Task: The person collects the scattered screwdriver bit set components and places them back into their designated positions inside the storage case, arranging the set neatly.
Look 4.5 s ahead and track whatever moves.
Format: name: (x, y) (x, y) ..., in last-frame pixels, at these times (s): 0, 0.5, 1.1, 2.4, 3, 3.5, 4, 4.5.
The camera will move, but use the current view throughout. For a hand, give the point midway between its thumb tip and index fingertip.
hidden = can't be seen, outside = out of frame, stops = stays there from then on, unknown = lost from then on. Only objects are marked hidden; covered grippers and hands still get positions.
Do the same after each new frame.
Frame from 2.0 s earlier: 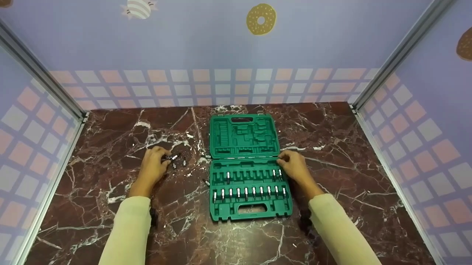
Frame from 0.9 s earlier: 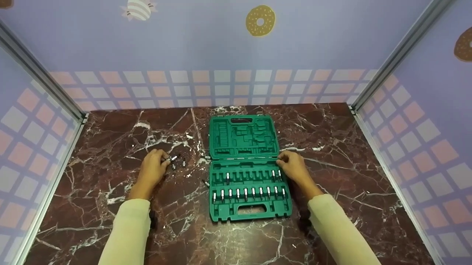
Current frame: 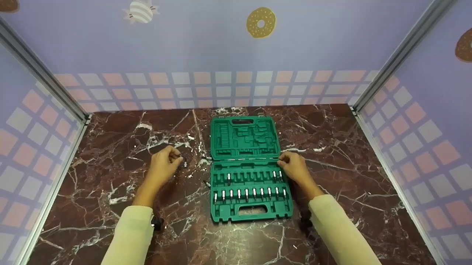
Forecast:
chrome socket with black screwdriver bit: (181, 158) (203, 157) (233, 163) (263, 166) (269, 173) stops
left hand: (179, 154) (200, 155) (229, 162) (263, 165) (268, 167) stops

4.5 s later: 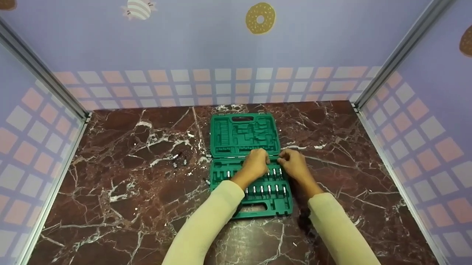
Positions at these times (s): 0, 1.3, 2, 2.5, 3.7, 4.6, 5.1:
left hand: (267, 164) (257, 158) (224, 151) (208, 154) (175, 162) stops

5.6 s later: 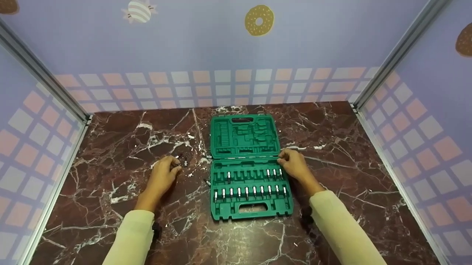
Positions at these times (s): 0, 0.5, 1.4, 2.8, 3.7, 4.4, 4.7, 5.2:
chrome socket with black screwdriver bit: (178, 166) (187, 163) (209, 160) (253, 165) (263, 171) stops
left hand: (178, 162) (186, 160) (207, 157) (253, 163) (263, 168) stops

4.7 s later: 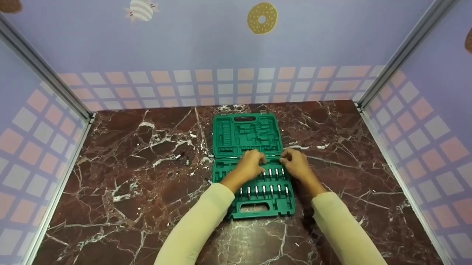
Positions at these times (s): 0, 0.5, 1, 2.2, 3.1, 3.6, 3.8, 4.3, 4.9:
left hand: (264, 164) (264, 165) (262, 165) (255, 160) (219, 147) (195, 149) (186, 150) (177, 151) (178, 152)

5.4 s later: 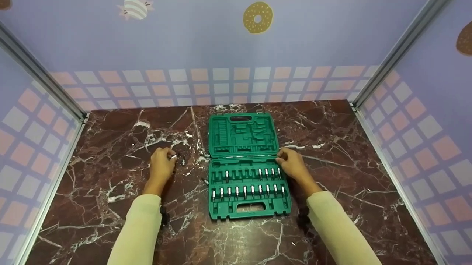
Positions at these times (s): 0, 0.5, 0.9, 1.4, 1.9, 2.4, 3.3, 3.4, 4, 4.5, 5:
chrome socket with black screwdriver bit: (175, 156) (176, 155) (180, 152) (191, 153) (210, 155) (224, 156) (248, 165) (250, 167) (254, 172) stops
left hand: (173, 153) (173, 152) (179, 149) (190, 150) (209, 152) (223, 153) (248, 163) (249, 164) (254, 168) stops

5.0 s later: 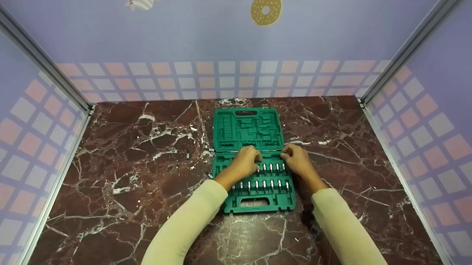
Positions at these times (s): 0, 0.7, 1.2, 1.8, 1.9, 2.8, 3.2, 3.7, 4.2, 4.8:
left hand: (258, 160) (256, 159) (258, 160) (250, 154) (246, 152) (197, 143) (187, 148) stops

